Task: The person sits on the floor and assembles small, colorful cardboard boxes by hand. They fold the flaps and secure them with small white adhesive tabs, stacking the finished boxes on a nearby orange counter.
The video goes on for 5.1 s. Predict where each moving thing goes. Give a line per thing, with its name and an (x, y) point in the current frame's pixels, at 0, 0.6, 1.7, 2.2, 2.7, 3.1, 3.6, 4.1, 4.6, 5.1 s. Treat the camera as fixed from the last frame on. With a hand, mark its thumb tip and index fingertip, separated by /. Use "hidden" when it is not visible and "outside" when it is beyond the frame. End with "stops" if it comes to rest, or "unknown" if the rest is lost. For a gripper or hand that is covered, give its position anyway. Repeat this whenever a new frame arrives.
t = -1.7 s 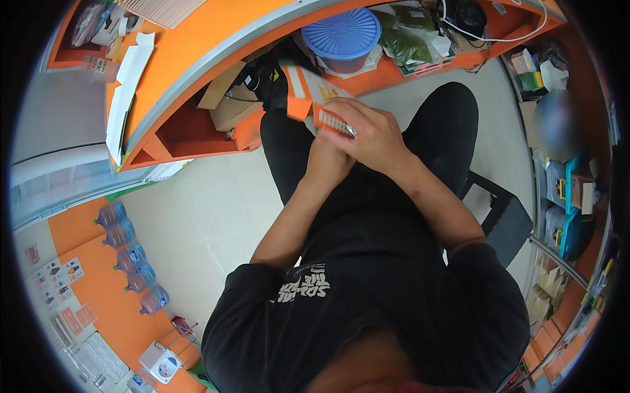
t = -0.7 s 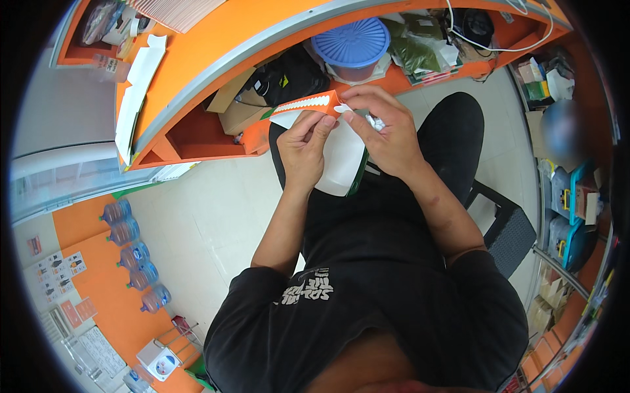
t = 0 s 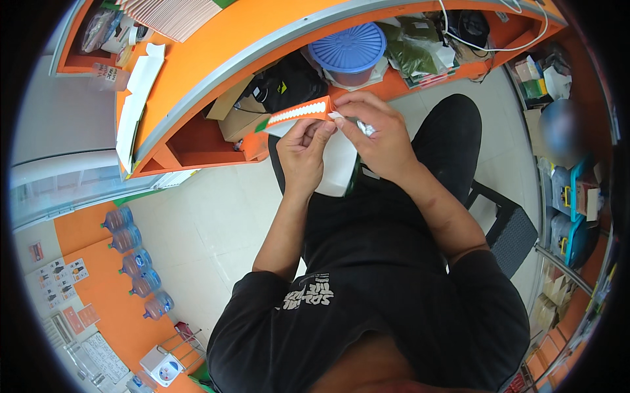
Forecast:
orange, green and yellow cardboard food box: (330, 140) (350, 135) (340, 143) (339, 116) (343, 114) (334, 120) (356, 134) (365, 162) (363, 162) (285, 118)
small white glue tube: (363, 127) (385, 106) (379, 145) (365, 146) (364, 144) (353, 146) (360, 137) (378, 123) (397, 109) hidden
left hand: (330, 124)/(329, 118) (363, 185)/(370, 161) (315, 121)/(315, 127) (328, 131)/(324, 131) (322, 131)/(325, 124) (322, 145)/(320, 141) (330, 135)/(327, 125) (336, 118)/(339, 124) (325, 96)/(349, 114) (200, 121)/(228, 78)
right hand: (341, 123)/(337, 111) (359, 98)/(361, 93) (351, 154)/(352, 147) (344, 136)/(346, 130) (339, 135)/(339, 130) (332, 147)/(335, 141) (338, 139)/(332, 132) (378, 96)/(365, 99) (366, 89)/(376, 117) (367, 112)/(331, 126)

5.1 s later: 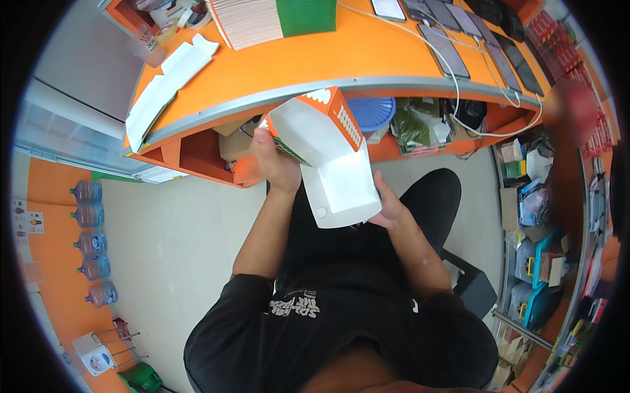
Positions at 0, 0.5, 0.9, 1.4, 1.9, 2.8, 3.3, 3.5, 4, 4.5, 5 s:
orange, green and yellow cardboard food box: (327, 157) outside outside outside outside outside stops
orange, green and yellow cardboard food box: (169, 84) (169, 84) (169, 84) (169, 84) (169, 84) (149, 89) (175, 136) (281, 137) (335, 151) (351, 206) (351, 201)
small white glue tube: hidden hidden hidden hidden hidden hidden hidden (274, 167) (354, 217) (394, 214) (398, 179)
left hand: (250, 132)/(283, 105) outside outside outside outside (133, 105)/(134, 103) (132, 156)/(127, 151) (223, 158)/(222, 154) (321, 208)/(323, 195) (362, 207)/(362, 194) (345, 193)/(344, 185)
right hand: (376, 169)/(339, 173) (357, 12)/outside outside outside outside (150, 79)/(140, 68) (161, 132)/(157, 114) (272, 166)/(263, 158) (337, 204)/(335, 199) (376, 204)/(378, 196) (377, 176)/(379, 166)

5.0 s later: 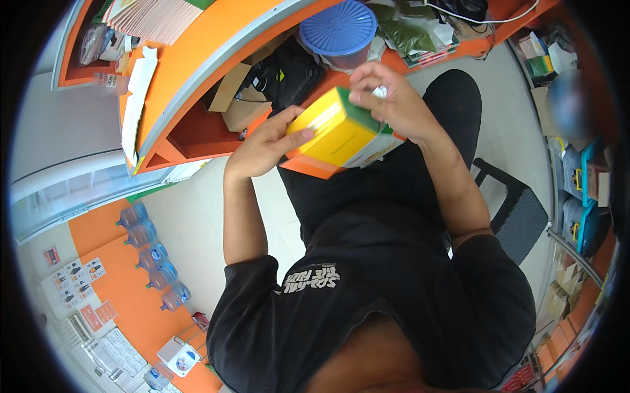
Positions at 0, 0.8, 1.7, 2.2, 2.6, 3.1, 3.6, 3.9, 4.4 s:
orange, green and yellow cardboard food box: (340, 133) (314, 90) (314, 90) (319, 93) (321, 64) (316, 86) (310, 101) (326, 136) (287, 121)
small white glue tube: (379, 92) (367, 107) (360, 110) (376, 98) (388, 89) (376, 94) (383, 102) (386, 106) hidden
left hand: (316, 128)/(318, 119) (332, 103)/(330, 91) (322, 84)/(313, 76) (358, 117)/(347, 91) (341, 97)/(337, 87) (341, 101)/(342, 89) (326, 106)/(327, 96) (293, 107)/(313, 101) (333, 121)/(328, 107)
right hand: (350, 97)/(352, 85) (342, 99)/(344, 90) (333, 110)/(335, 91) (356, 85)/(357, 90) (361, 83)/(366, 83) (352, 94)/(354, 91) (340, 117)/(336, 109) (373, 108)/(359, 74) (340, 116)/(334, 85)

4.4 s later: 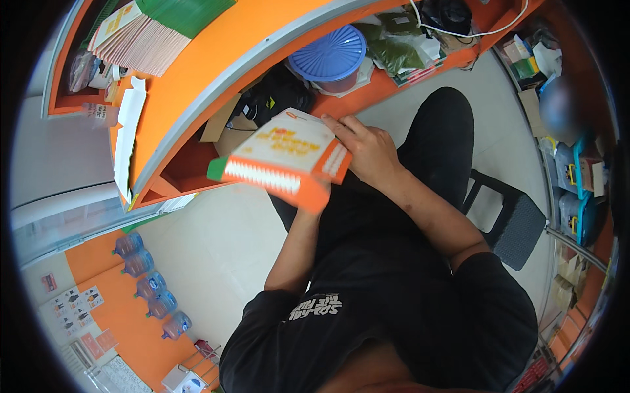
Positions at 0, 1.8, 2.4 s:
orange, green and yellow cardboard food box: (283, 157) (279, 164) (272, 167)
left hand: (331, 155)/(324, 140) (305, 141)/(298, 130) (282, 140)/(285, 127)
right hand: (337, 148)/(329, 117) (323, 126)/(322, 118) (318, 126)/(318, 120)

